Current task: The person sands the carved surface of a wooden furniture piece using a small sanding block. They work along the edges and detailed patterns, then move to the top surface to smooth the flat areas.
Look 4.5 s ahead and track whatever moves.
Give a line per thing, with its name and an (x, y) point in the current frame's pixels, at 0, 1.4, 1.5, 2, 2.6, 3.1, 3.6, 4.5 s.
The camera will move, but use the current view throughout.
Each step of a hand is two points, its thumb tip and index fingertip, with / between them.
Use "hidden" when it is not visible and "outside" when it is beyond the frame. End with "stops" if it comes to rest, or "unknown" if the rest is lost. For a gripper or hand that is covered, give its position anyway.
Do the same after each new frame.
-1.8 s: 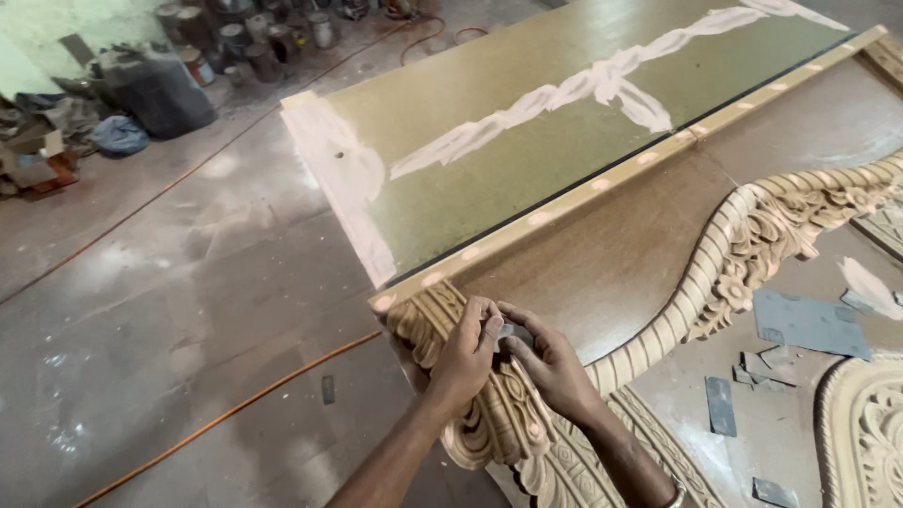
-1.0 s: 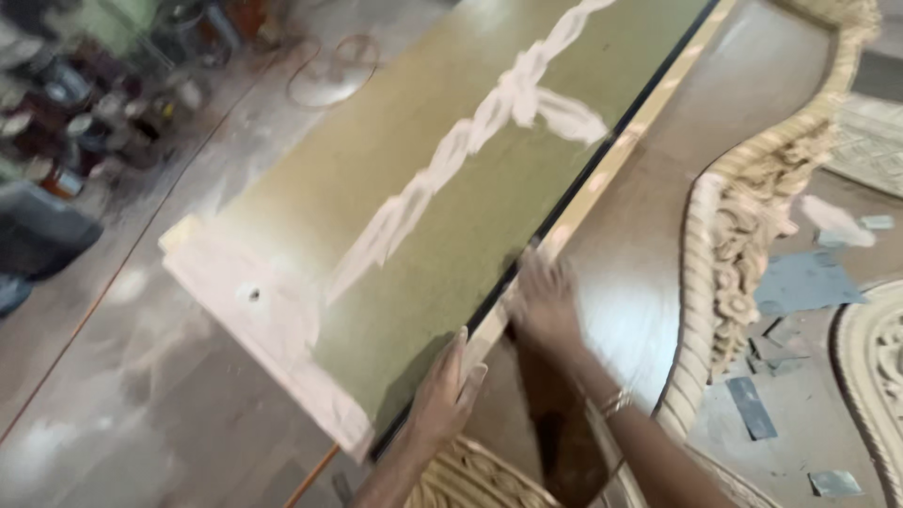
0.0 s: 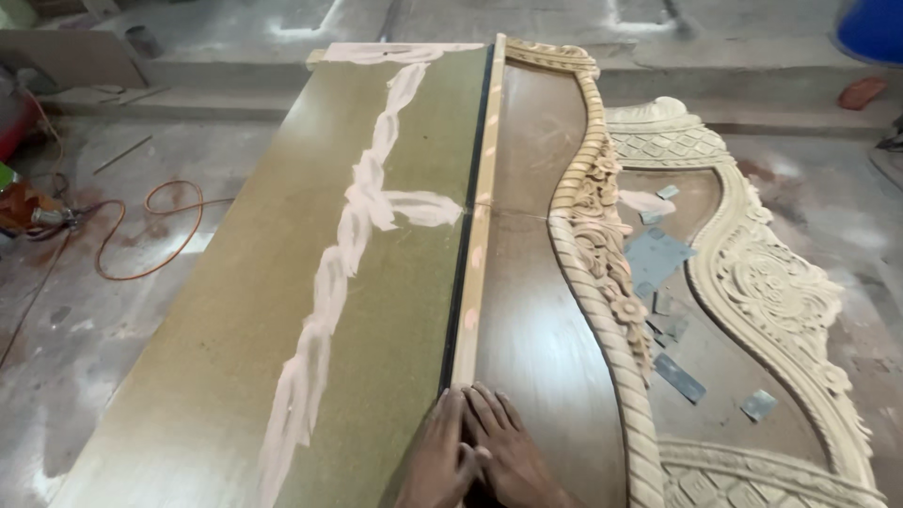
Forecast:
left hand: (483, 447)/(451, 394) (479, 307)/(466, 282) (477, 308)/(465, 284) (475, 310)/(457, 286) (467, 305)/(460, 284) (460, 291)/(480, 278) (429, 438)/(437, 399) outside/(456, 488)
right hand: (466, 452)/(467, 401) (491, 297)/(484, 260) (490, 264)/(486, 230) (480, 240)/(476, 211) (482, 330)/(476, 293) (479, 457)/(477, 406) outside/(443, 471) outside

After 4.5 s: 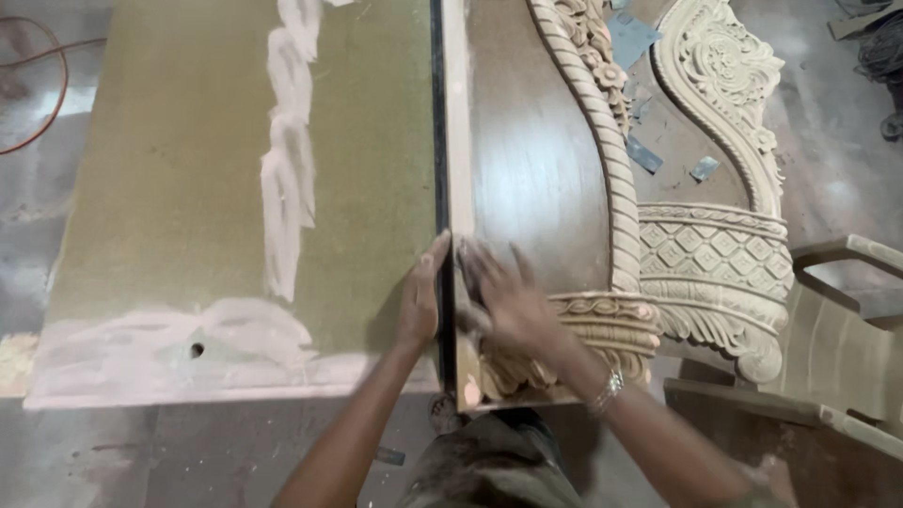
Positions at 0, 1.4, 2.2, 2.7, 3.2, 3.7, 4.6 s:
left hand: (428, 256)/(443, 235) (418, 311)/(439, 285) (401, 323)/(431, 292) (445, 323)/(456, 296) (458, 263)/(453, 238) (498, 173)/(471, 138) (496, 158)/(481, 135)
right hand: (462, 330)/(469, 271) (475, 415)/(472, 333) (491, 370)/(467, 313) (487, 306)/(475, 254) (492, 316)/(486, 259) (441, 11)/outside (515, 111)/(495, 110)

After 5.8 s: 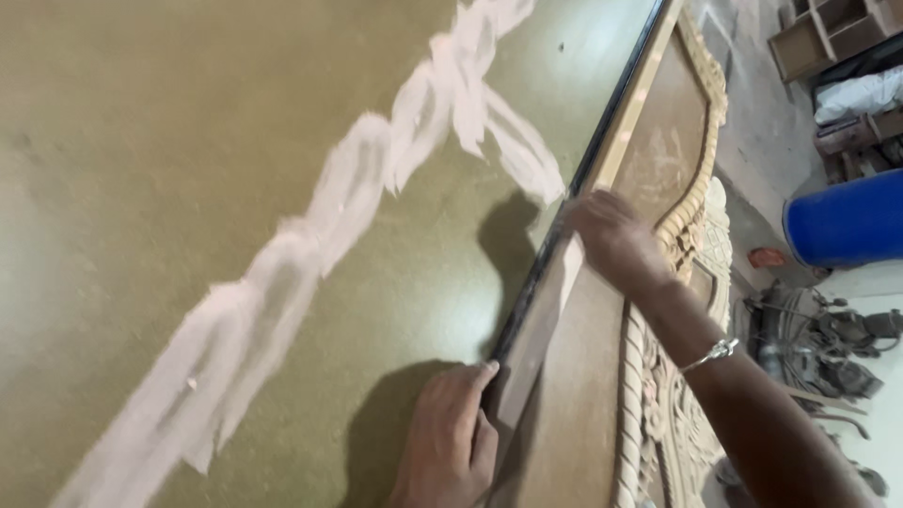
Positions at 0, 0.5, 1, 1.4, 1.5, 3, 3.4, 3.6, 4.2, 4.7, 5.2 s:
small folded grey sandpaper piece: (570, 219) hidden hidden hidden hidden hidden hidden hidden hidden hidden outside
left hand: (480, 414)/(486, 363) (484, 422)/(491, 374) (492, 433)/(499, 387) (473, 417)/(481, 383) (466, 430)/(476, 404) outside outside outside outside outside outside
right hand: (582, 222)/(567, 224) (553, 277)/(533, 275) (595, 230)/(575, 227) (532, 327)/(518, 317) (520, 367)/(505, 354) outside outside outside outside outside outside

